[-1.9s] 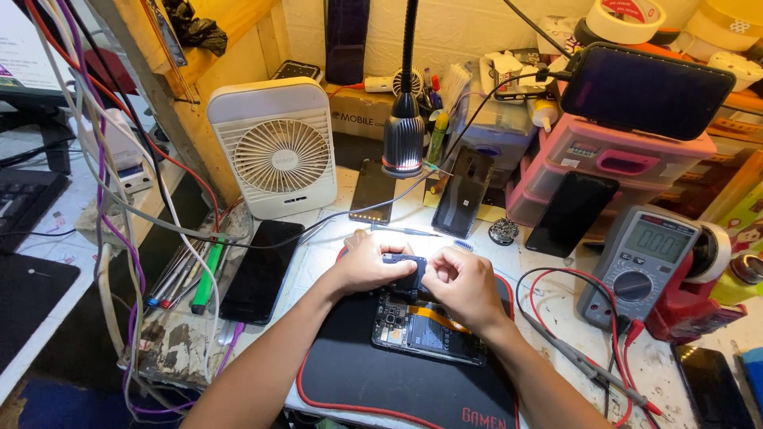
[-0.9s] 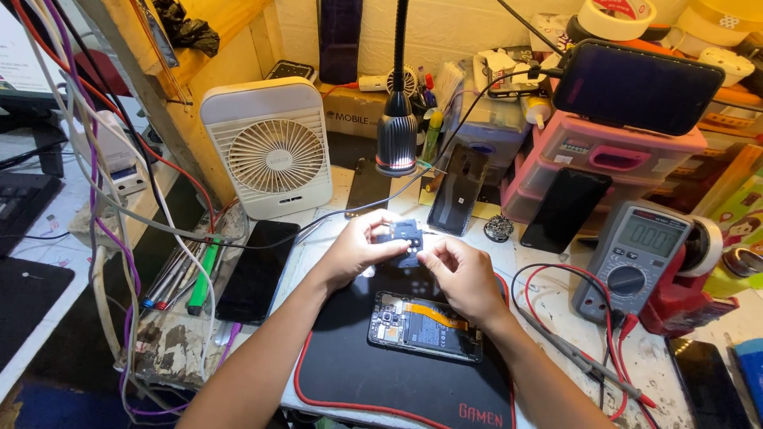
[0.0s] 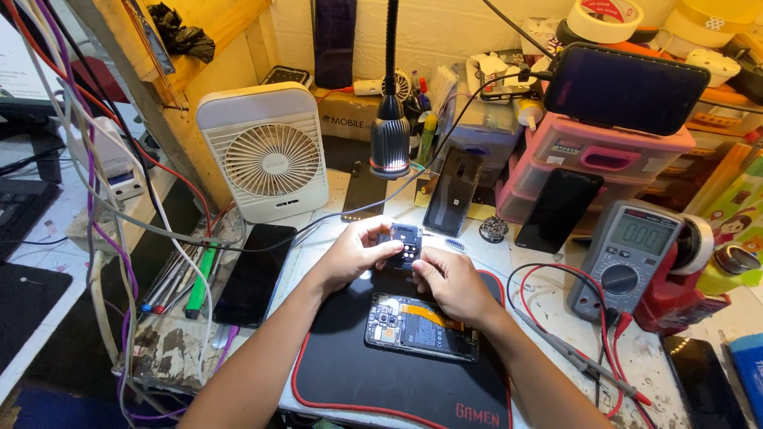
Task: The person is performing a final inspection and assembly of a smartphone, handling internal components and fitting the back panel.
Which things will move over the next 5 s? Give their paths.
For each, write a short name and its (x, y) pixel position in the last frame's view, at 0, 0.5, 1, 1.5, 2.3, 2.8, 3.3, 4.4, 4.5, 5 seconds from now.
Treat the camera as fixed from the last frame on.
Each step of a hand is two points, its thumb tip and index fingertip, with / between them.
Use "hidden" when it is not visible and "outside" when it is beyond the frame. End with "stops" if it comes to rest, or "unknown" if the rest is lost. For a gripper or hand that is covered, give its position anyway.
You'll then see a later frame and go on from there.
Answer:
black plastic motherboard cover with camera lenses: (403, 247) (405, 250) (396, 268) (392, 276) (393, 270) (393, 275) (392, 269) (392, 277) (393, 277) (390, 263)
left hand: (397, 246)/(401, 237) (403, 250)/(407, 244) (406, 259)/(404, 263) (405, 263)/(397, 271) (406, 257)/(396, 267) (403, 260)/(395, 268) (403, 258)/(395, 267) (406, 265)/(397, 272) (405, 266)/(396, 273) (402, 252)/(393, 263)
right hand: (417, 260)/(414, 280) (421, 258)/(420, 271) (419, 256)/(415, 262) (417, 267)/(419, 274) (427, 257)/(417, 260) (417, 264)/(413, 268) (443, 254)/(441, 273) (415, 268)/(414, 274) (416, 267)/(416, 274) (443, 256)/(439, 273)

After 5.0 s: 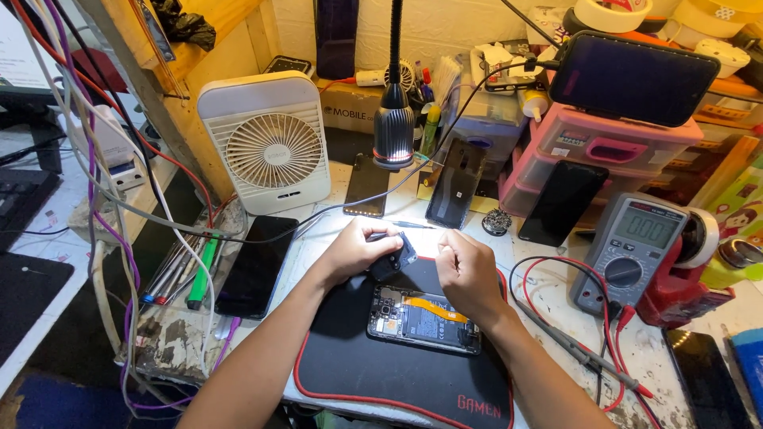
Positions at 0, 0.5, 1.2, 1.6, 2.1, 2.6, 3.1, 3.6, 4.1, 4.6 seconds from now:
black plastic motherboard cover with camera lenses: (393, 256) (388, 243) (396, 273) (400, 272) (400, 276) (400, 273) (400, 273) (399, 273) stops
left hand: (405, 245)/(396, 256) (395, 228)/(393, 237) (414, 259)/(410, 264) (413, 257)/(406, 263) (416, 261)/(412, 267) (413, 260)/(406, 266) (414, 258)/(406, 265) (414, 261)/(404, 267) (407, 251)/(396, 262) (405, 251)/(398, 263)
right hand: (446, 249)/(442, 266) (406, 307)/(412, 291) (417, 251)/(421, 274) (418, 264)/(419, 271) (420, 264)/(418, 276) (420, 265)/(415, 274) (424, 268)/(414, 273) (423, 268)/(414, 272) (420, 265)/(413, 264) (419, 264)/(416, 264)

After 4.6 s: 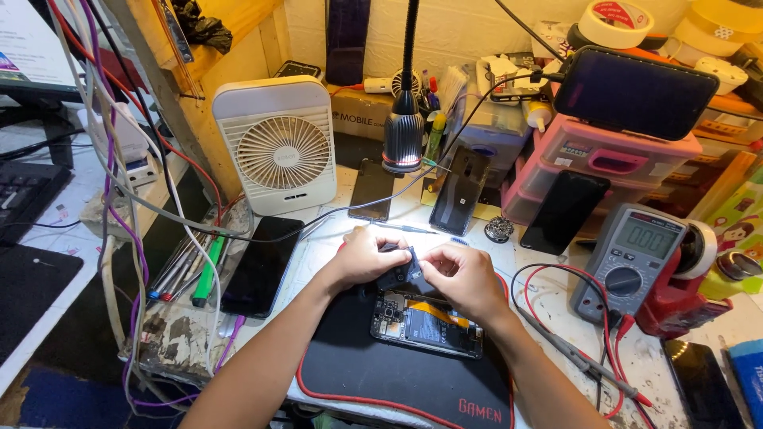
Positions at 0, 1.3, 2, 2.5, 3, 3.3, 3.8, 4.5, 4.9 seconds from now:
black plastic motherboard cover with camera lenses: (399, 271) (398, 266) (398, 269) (396, 266) (400, 268) (400, 268) (397, 257) (394, 248) (395, 250)
left hand: (410, 253)/(403, 265) (408, 248)/(398, 263) (410, 253)/(401, 262) (408, 250)/(400, 263) (410, 254)/(405, 261) (411, 257)/(403, 265) (404, 244)/(401, 253) (403, 233)/(403, 243) (405, 238)/(401, 249)
right hand: (424, 266)/(420, 267) (425, 259)/(420, 256) (420, 266)/(421, 268) (421, 262)/(418, 262) (422, 262)/(422, 266) (425, 264)/(426, 268) (424, 268)/(425, 270) (437, 254)/(436, 256) (436, 256)/(435, 257)

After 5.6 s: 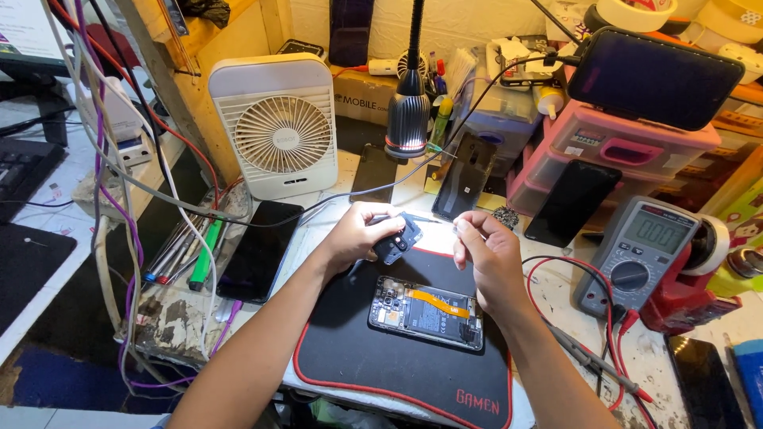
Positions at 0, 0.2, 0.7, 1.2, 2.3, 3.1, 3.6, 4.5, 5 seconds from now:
black plastic motherboard cover with camera lenses: (397, 237) (395, 235) (396, 237) (400, 240) (402, 256) (401, 257) (417, 237) (421, 231) (415, 226)
left hand: (406, 222)/(403, 230) (405, 217)/(403, 228) (406, 220)/(406, 227) (408, 229)/(406, 235) (418, 245)/(419, 248) (416, 244)/(413, 251) (411, 227)/(409, 235) (408, 225)/(406, 234) (407, 212)/(407, 225)
right hand: (462, 228)/(453, 228) (460, 228)/(453, 229) (496, 222)/(491, 215) (470, 232)/(468, 223) (427, 250)/(425, 254) (427, 250)/(423, 254) (446, 242)/(441, 246) (448, 229)/(439, 242) (438, 235)/(431, 245)

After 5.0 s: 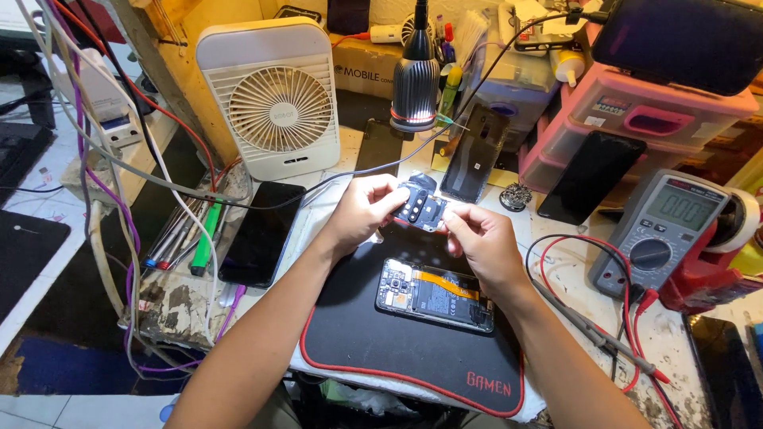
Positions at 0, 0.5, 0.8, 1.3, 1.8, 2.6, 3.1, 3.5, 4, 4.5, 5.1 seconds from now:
black plastic motherboard cover with camera lenses: (421, 206) (424, 206) (429, 211) (415, 201) (414, 207) (407, 213) (404, 227) (401, 218) (413, 236) (422, 246) (424, 247)
opened smartphone with orange flex cable: (434, 297) (434, 297) (434, 297) (434, 297) (434, 297) (434, 297) (436, 294) (440, 285) (445, 260) stops
left hand: (412, 191)/(412, 205) (413, 198)/(412, 207) (417, 209)/(420, 212) (402, 194)/(408, 197) (405, 199)/(404, 208) (400, 196)/(412, 194) (403, 206)/(410, 211) (395, 211)/(405, 196) (406, 226)/(417, 212) (414, 236)/(420, 220) (414, 237)/(420, 226)
right hand: (445, 215)/(437, 226) (443, 219)/(438, 224) (452, 223)/(447, 225) (471, 243)/(468, 244) (558, 422)/outside (448, 232)/(445, 225) (437, 309)/(434, 256) (438, 320)/(442, 252) (445, 291)/(452, 229) stops

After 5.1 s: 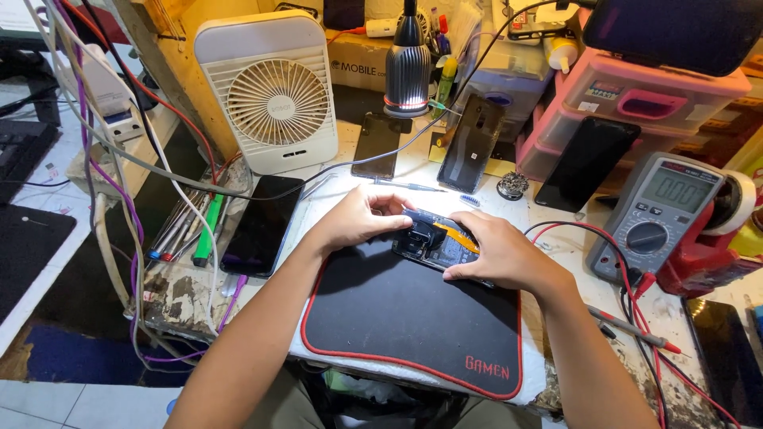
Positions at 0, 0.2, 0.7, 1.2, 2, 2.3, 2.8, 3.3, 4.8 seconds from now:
black plastic motherboard cover with camera lenses: (420, 234) (420, 233) (420, 233) (421, 234) (420, 235) (419, 235) (419, 231) (424, 185) (419, 211)
opened smartphone with orange flex cable: (446, 250) (446, 250) (446, 249) (446, 248) (446, 250) (446, 250) (444, 247) (437, 219) (413, 254)
left hand: (410, 224)/(415, 213) (410, 224)/(416, 213) (409, 228)/(415, 212) (413, 221)/(420, 206) (412, 221)/(419, 205) (412, 221)/(419, 205) (409, 220)/(413, 202) (412, 200)/(424, 185) (403, 205)/(411, 210)
right hand: (439, 276)/(446, 215) (440, 275)/(447, 215) (440, 274)/(447, 215) (439, 276)/(448, 216) (440, 278)/(448, 217) (440, 277)/(448, 217) (439, 275)/(448, 214) (427, 239)/(449, 193) (439, 198)/(429, 220)

